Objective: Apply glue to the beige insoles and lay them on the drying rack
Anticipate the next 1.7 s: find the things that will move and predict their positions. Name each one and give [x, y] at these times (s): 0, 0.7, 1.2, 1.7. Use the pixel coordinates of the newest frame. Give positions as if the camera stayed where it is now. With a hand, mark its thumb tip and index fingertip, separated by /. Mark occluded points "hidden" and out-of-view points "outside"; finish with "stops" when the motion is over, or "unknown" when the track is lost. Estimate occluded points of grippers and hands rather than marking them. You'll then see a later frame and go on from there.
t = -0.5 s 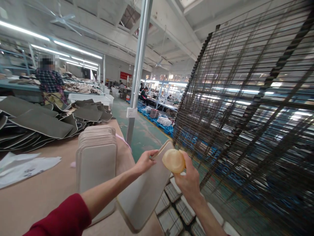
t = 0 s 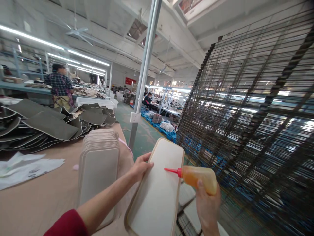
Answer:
beige rounded rectangular insole: [157, 190] [153, 190] [148, 187] [150, 186]
glue bottle with red nozzle: [197, 178] [202, 176] [200, 181] [200, 188]
left hand: [156, 166]/[159, 155] [154, 166]/[155, 154] [149, 160]/[149, 149] [149, 160]/[152, 150]
right hand: [199, 182]/[206, 178] [203, 180]/[211, 177] [199, 185]/[208, 180] [206, 186]/[199, 183]

